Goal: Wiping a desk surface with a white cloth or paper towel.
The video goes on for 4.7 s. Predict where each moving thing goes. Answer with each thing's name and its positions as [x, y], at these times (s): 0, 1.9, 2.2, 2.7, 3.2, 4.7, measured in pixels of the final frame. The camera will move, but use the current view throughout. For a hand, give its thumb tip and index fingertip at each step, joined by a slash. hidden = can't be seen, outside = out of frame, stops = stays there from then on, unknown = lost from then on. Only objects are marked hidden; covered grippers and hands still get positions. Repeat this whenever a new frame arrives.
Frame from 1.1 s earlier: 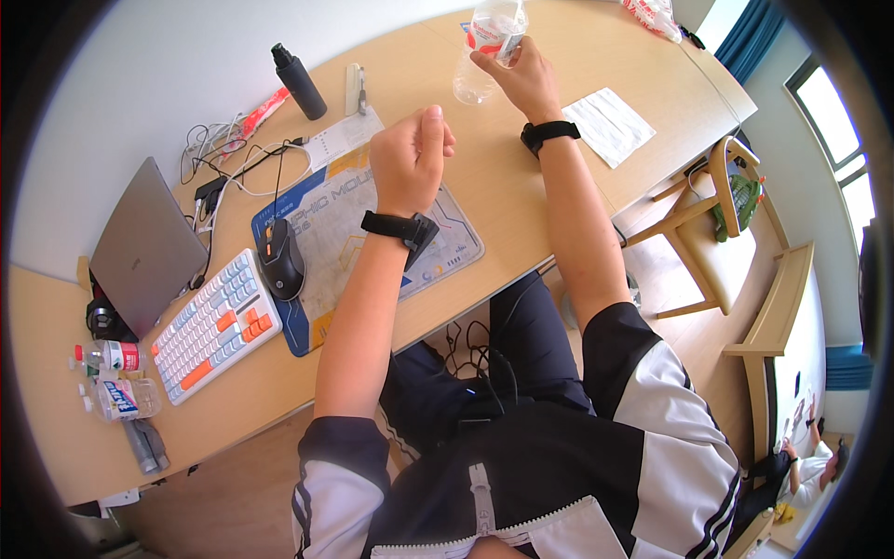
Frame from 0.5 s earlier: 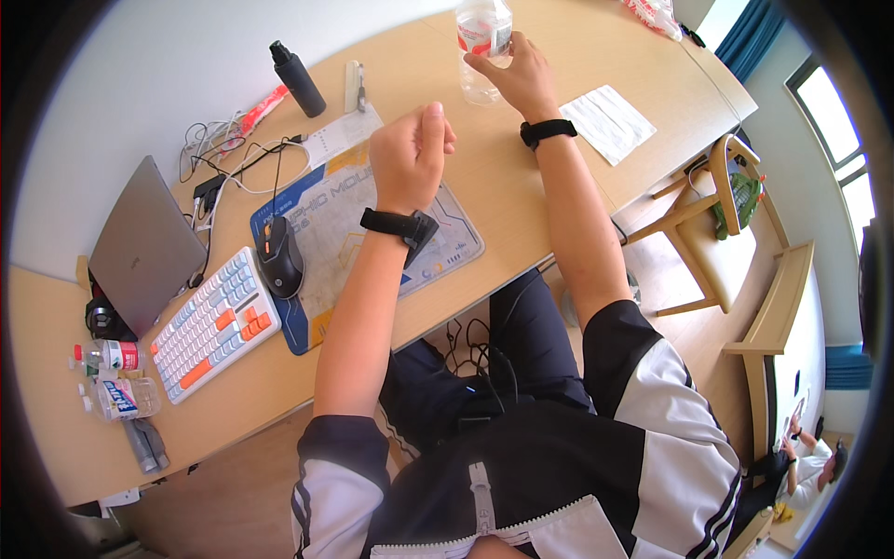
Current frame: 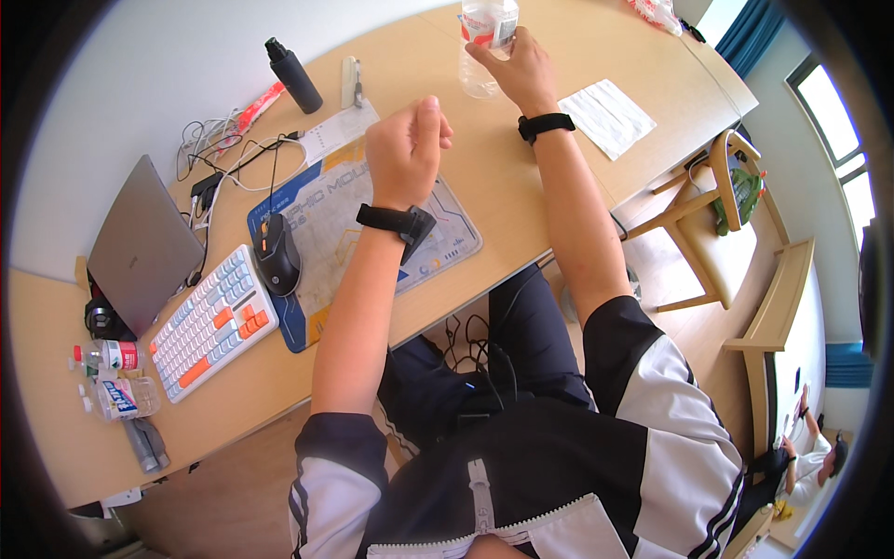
clear water bottle with red label and white cap: [485, 36] [472, 37] [472, 39] [552, 32] [470, 43] [445, 31]
white paper towel: [608, 119] [608, 119] [608, 119] [608, 119] [608, 119] [552, 181]
left hand: [432, 95]/[446, 128] outside [486, 6]/outside [433, 50]/[422, 26] [474, 55]/[459, 11] outside
right hand: [469, 49]/[506, 38] [457, 56]/[488, 33] [453, 61]/[482, 39] [533, 41]/[567, 34] [469, 68]/[486, 30] [536, 221]/[546, 165]

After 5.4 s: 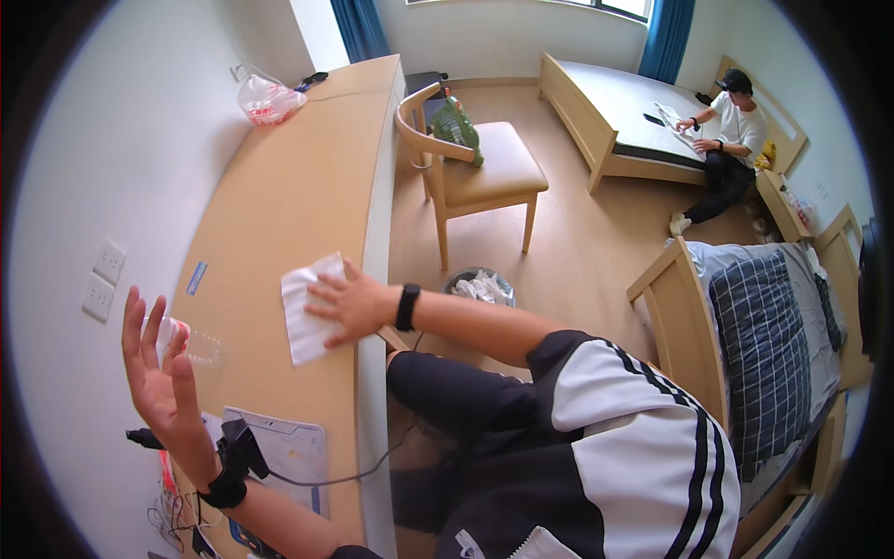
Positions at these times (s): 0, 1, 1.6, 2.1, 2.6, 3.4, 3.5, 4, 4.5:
white paper towel: [317, 307] [305, 356] [308, 362] [309, 358] [315, 312] [315, 305] [322, 276] [311, 299] [289, 264]
left hand: [177, 349]/[141, 295] [180, 349]/[144, 303] [255, 340]/[237, 312] [280, 331]/[270, 307] [298, 342]/[283, 312] [299, 344]/[284, 323] stops
right hand: [328, 342]/[309, 301] [328, 385]/[300, 346] [332, 384]/[303, 343] [332, 386]/[304, 346] [326, 343]/[311, 299] [326, 331]/[312, 288] [326, 297]/[322, 257] [322, 324]/[307, 283] [293, 289]/[286, 255]

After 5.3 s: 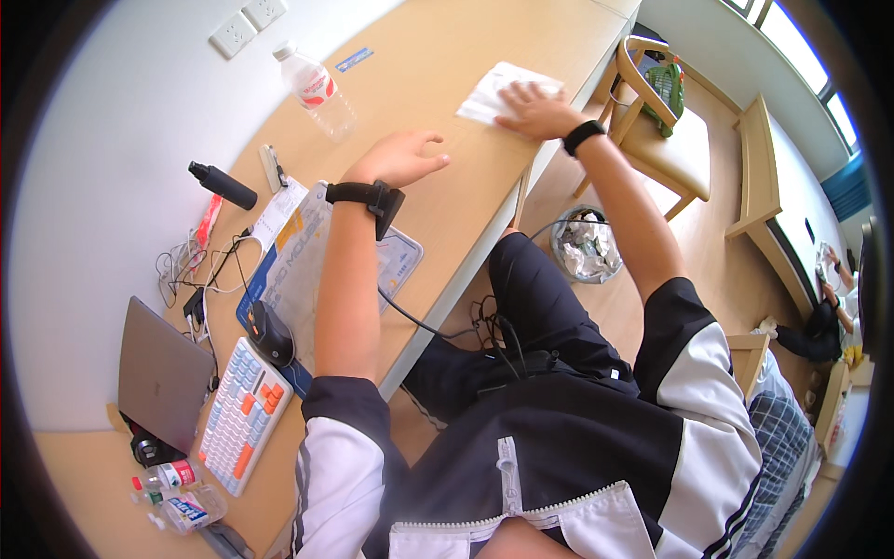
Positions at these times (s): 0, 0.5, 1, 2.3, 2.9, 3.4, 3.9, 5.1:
white paper towel: [508, 98] [472, 142] hidden [518, 156] [504, 147] [505, 148] [500, 146] [485, 139]
right hand: [495, 118]/[501, 87] [458, 162]/[470, 109] unknown

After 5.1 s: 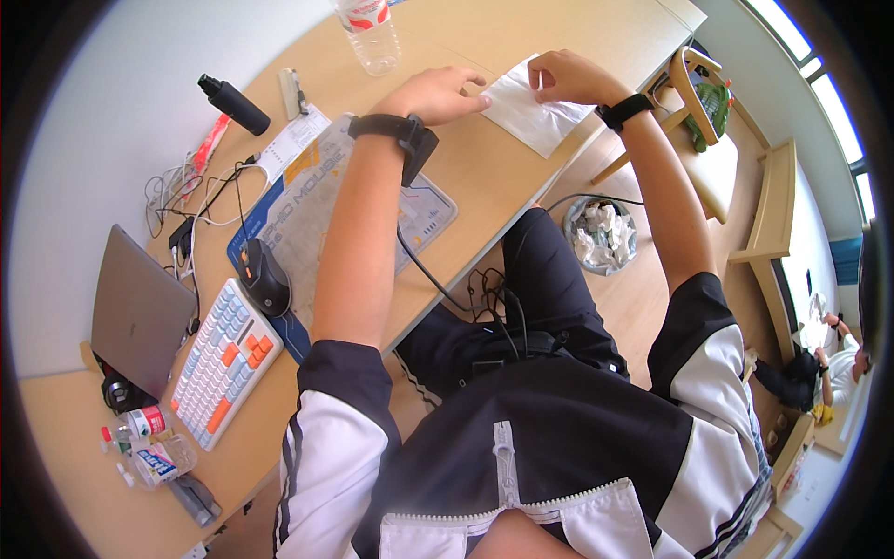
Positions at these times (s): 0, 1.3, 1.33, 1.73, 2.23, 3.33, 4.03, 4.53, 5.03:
white paper towel: [538, 106] [563, 136] [562, 136] [530, 116] [535, 116] [557, 123] [551, 126] [533, 109] [531, 104]
right hand: [539, 91]/[541, 82] [535, 89]/[540, 81] [534, 88]/[539, 80] [510, 70]/[511, 66] [526, 82]/[528, 75] [576, 117]/[584, 111] [518, 74]/[516, 69] [517, 67]/[523, 60] [576, 114]/[583, 108]

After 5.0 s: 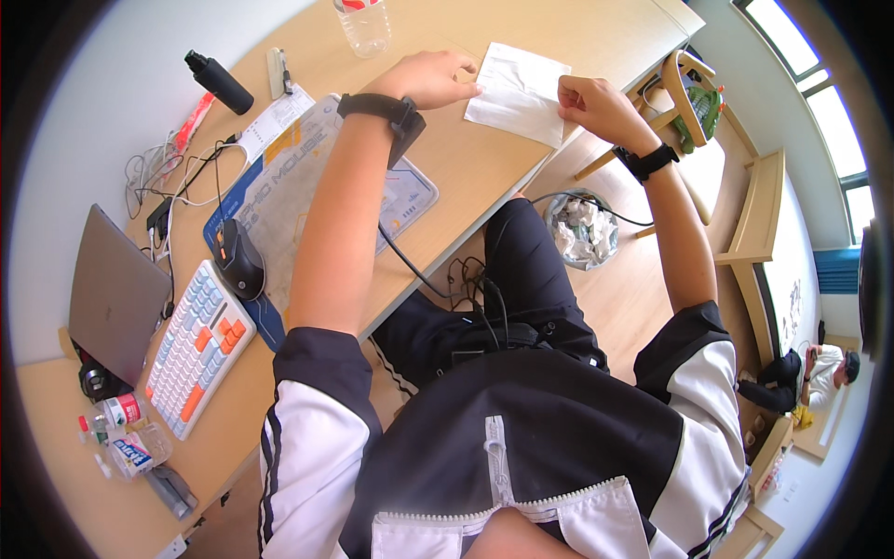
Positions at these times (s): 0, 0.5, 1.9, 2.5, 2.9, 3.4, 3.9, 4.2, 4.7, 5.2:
white paper towel: [520, 94] [520, 93] [502, 78] [503, 76] [508, 62] [546, 110] [509, 133] [533, 143] [455, 177] [474, 142]
left hand: [478, 86]/[470, 63] [481, 86]/[473, 67] [480, 86]/[470, 65] [478, 88]/[469, 68] [471, 84]/[460, 60] [466, 86]/[456, 63] [459, 87]/[448, 63] [464, 88]/[453, 64] [458, 85]/[446, 64] [457, 88]/[446, 65]
right hand: [565, 105]/[573, 101] [561, 107]/[569, 99] [517, 73]/[518, 65] [466, 37]/[463, 33] [466, 96]/[458, 65] [536, 161]/[500, 109] [563, 184]/[528, 154] [550, 146]/[546, 125] [479, 227]/[466, 165] [478, 179]/[475, 131]

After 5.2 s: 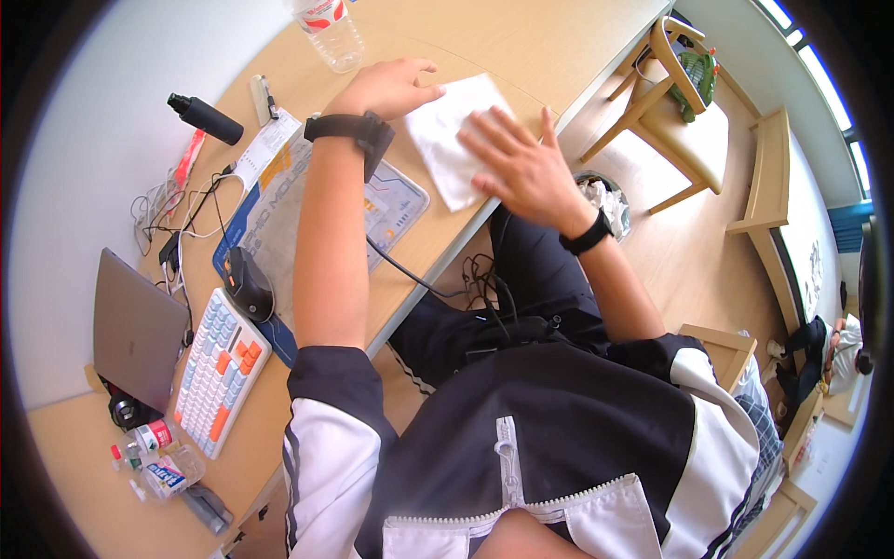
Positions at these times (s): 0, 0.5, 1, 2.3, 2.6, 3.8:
white paper towel: [464, 140] [540, 77] [532, 89] [581, 72] [527, 89] [408, 27]
right hand: [472, 176]/[463, 129] [526, 103]/[541, 68] [530, 121]/[536, 78] [546, 81]/[553, 50] [497, 112]/[494, 69] [378, 44]/[374, 15]

